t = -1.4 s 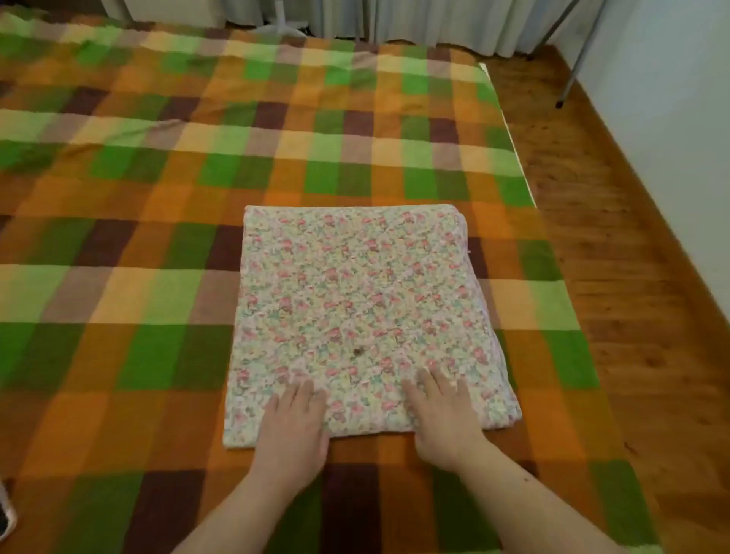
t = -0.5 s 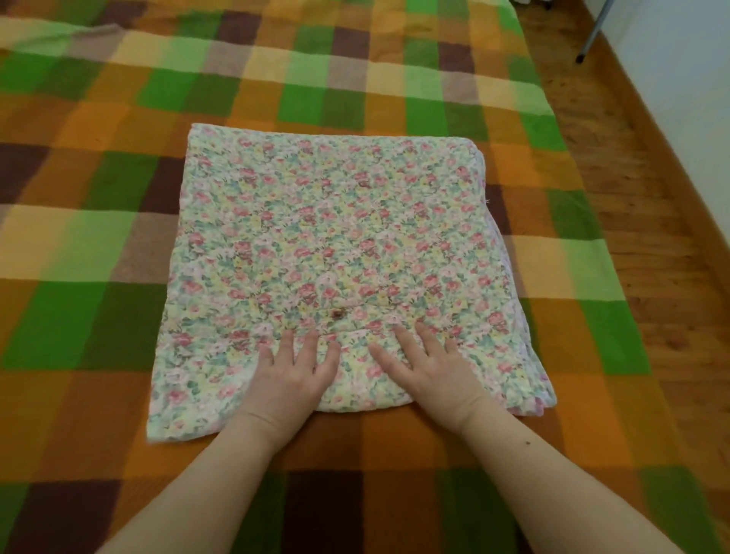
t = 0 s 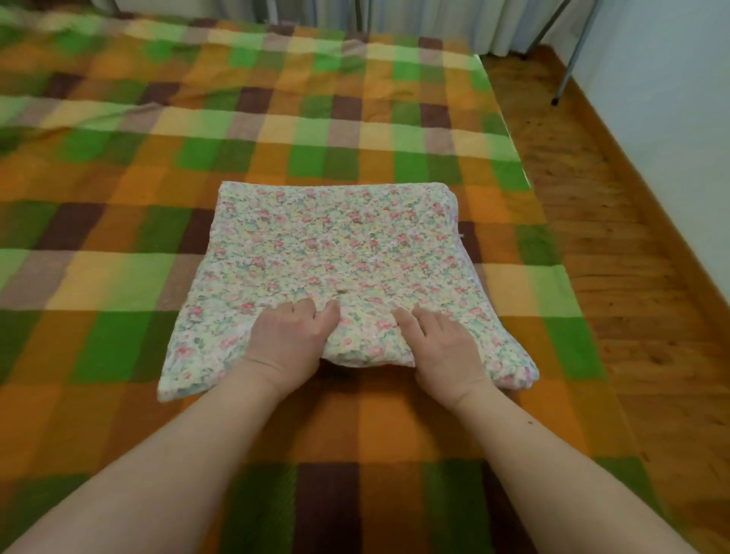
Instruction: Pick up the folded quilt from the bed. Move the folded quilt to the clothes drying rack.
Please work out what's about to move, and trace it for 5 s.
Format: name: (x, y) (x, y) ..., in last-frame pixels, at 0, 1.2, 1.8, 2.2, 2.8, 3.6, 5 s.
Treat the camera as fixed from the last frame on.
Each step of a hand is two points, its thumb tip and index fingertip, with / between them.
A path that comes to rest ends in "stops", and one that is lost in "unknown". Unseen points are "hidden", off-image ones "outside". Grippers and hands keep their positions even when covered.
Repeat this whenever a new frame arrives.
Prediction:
floral quilt: (342, 280) hidden hidden hidden hidden outside outside

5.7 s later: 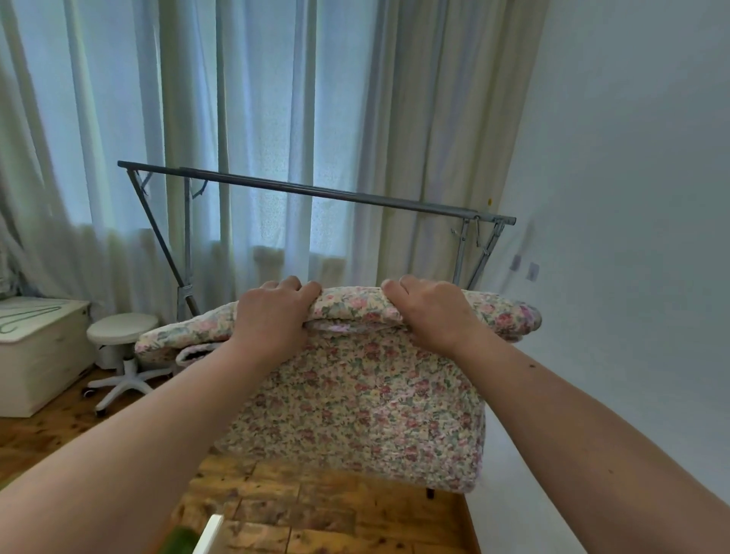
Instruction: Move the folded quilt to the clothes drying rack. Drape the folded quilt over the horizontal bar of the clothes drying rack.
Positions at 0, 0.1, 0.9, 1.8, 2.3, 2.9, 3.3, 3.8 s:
floral quilt: (356, 386) (355, 366) (301, 273) (315, 236) (310, 232) (308, 232) (302, 232) (310, 216)
left hand: (299, 316)/(314, 287) (304, 306)/(316, 277) (274, 240)/(284, 227) (294, 206)/(296, 197) (295, 195)/(293, 186) (304, 201)/(292, 191) (307, 186)/(291, 179) (315, 168)/(306, 161)
right hand: (417, 308)/(393, 285) (411, 294)/(389, 275) (339, 239)/(328, 228) (343, 208)/(334, 199) (339, 202)/(332, 192) (331, 204)/(345, 190) (327, 190)/(343, 183) (358, 173)/(355, 172)

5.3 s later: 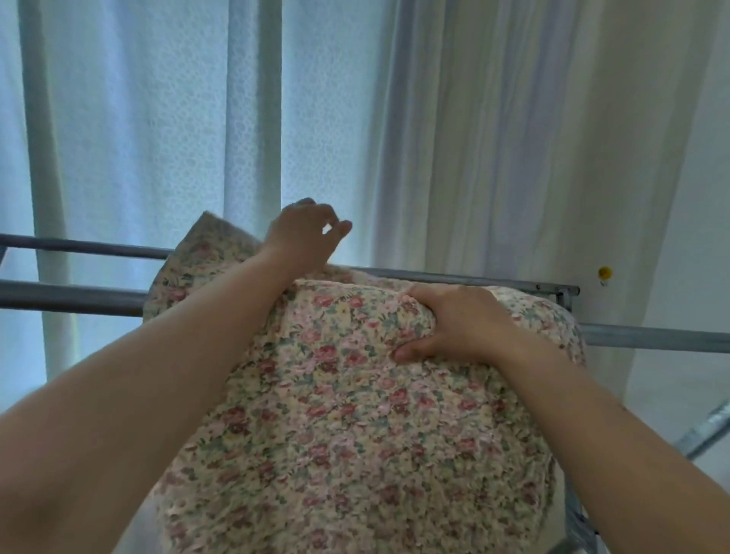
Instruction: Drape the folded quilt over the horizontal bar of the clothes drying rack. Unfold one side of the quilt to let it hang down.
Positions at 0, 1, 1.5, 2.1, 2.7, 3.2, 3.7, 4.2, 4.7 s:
floral quilt: (359, 411) (355, 464) (380, 470) (379, 474) (353, 420) (345, 442) (353, 464) (345, 480) (340, 487)
left hand: (353, 222)/(341, 228) (367, 356)/(351, 286) (342, 329)/(232, 241) (234, 277)/(114, 262) (239, 240)/(196, 217) (254, 244)/(235, 264) (212, 324)/(136, 319) (216, 317)/(191, 321) (218, 300)/(194, 313)
right hand: (389, 359)/(392, 298) (517, 371)/(570, 350) (534, 351)/(559, 337) (537, 315)/(564, 307) (485, 275)/(498, 276) (416, 289)/(426, 306) (427, 283)/(429, 294) (486, 335)/(508, 304) (526, 357)/(548, 328)

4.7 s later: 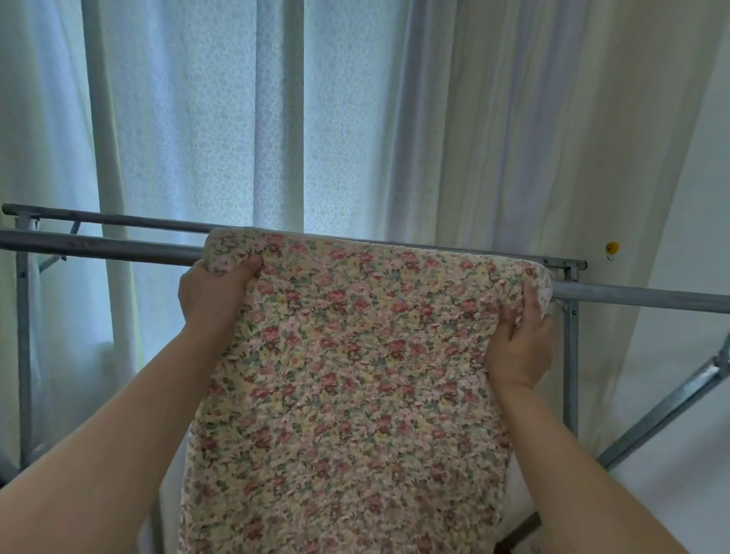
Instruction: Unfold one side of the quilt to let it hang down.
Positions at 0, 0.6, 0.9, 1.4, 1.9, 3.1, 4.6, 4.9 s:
floral quilt: (354, 394) (370, 346) (362, 361) (368, 375) (372, 392) (386, 382) (393, 406) (392, 408)
left hand: (261, 253)/(243, 262) (263, 197)/(241, 210) (256, 216)/(247, 234) (251, 245)/(223, 238) (257, 270)/(246, 285) (276, 299)/(261, 310) (337, 313)/(329, 330) (338, 310)/(343, 322)
right hand: (509, 305)/(529, 281) (521, 219)/(518, 210) (506, 240)/(505, 259) (497, 252)/(490, 269) (509, 298)/(548, 297) (457, 262)/(463, 248) (360, 350)/(370, 346) (324, 371)/(364, 330)

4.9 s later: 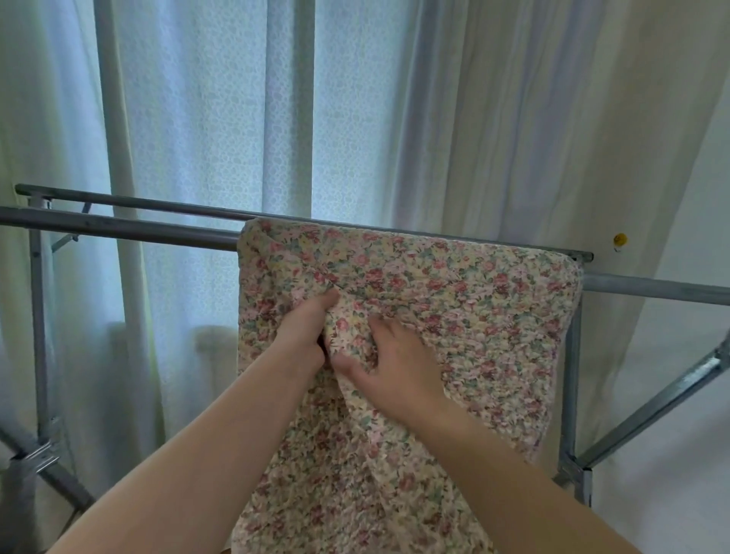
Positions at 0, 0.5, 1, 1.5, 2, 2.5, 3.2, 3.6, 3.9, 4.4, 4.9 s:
floral quilt: (397, 388) (400, 382) (401, 388) (397, 385) (403, 373) (396, 343) (398, 348) (395, 350) (399, 349) (391, 364) (390, 372)
left hand: (346, 293)/(351, 305) (355, 300)/(308, 261) (374, 318)/(421, 294) (415, 271)/(405, 260) (451, 277)/(414, 278) (424, 243)/(393, 266) (404, 217)/(382, 240) (373, 244)/(331, 212) (328, 250)/(251, 231) (309, 247)/(245, 235) (305, 251)/(241, 237)
right hand: (333, 351)/(371, 313) (407, 359)/(390, 332) (429, 335)/(413, 309) (410, 316)/(449, 259) (550, 248)/(532, 252) (487, 167)/(473, 146) (421, 292)/(418, 213) (440, 235)/(435, 212) (426, 219)/(440, 207) (413, 228)/(428, 239) (485, 269)/(505, 253)

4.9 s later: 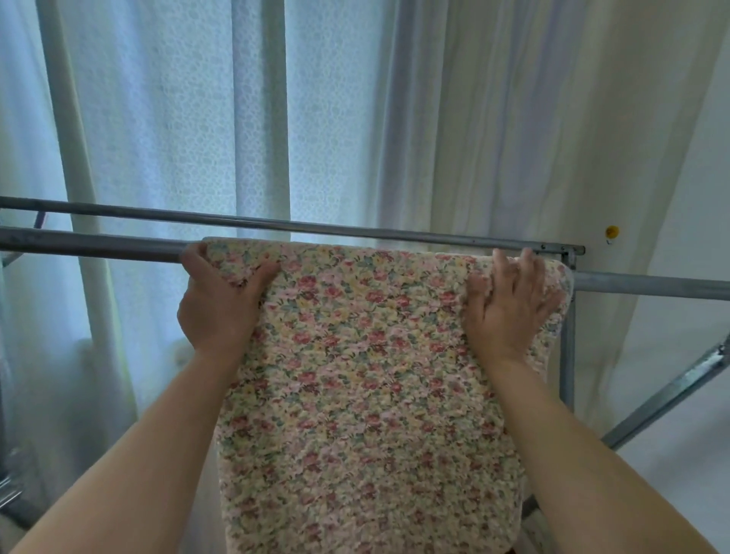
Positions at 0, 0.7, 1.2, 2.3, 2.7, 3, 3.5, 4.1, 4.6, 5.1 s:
floral quilt: (376, 394) (376, 397) (379, 401) (381, 406) (380, 411) (375, 414) (383, 413) (379, 414) (386, 410) (382, 409)
left hand: (275, 261)/(201, 248) (269, 276)/(220, 285) (279, 319)/(234, 325) (236, 271)/(231, 310) (242, 303)/(232, 334) (217, 234)/(222, 268) (235, 270)/(234, 309) (227, 274)/(227, 306) (237, 273)/(243, 316) (238, 298)/(233, 322)
right hand: (477, 274)/(498, 254) (536, 291)/(532, 306) (523, 330)/(525, 350) (546, 306)/(530, 322) (533, 335)/(526, 367) (553, 268)/(539, 287) (555, 290)/(538, 303) (541, 299)/(544, 301) (551, 297)/(541, 320) (538, 323)/(536, 333)

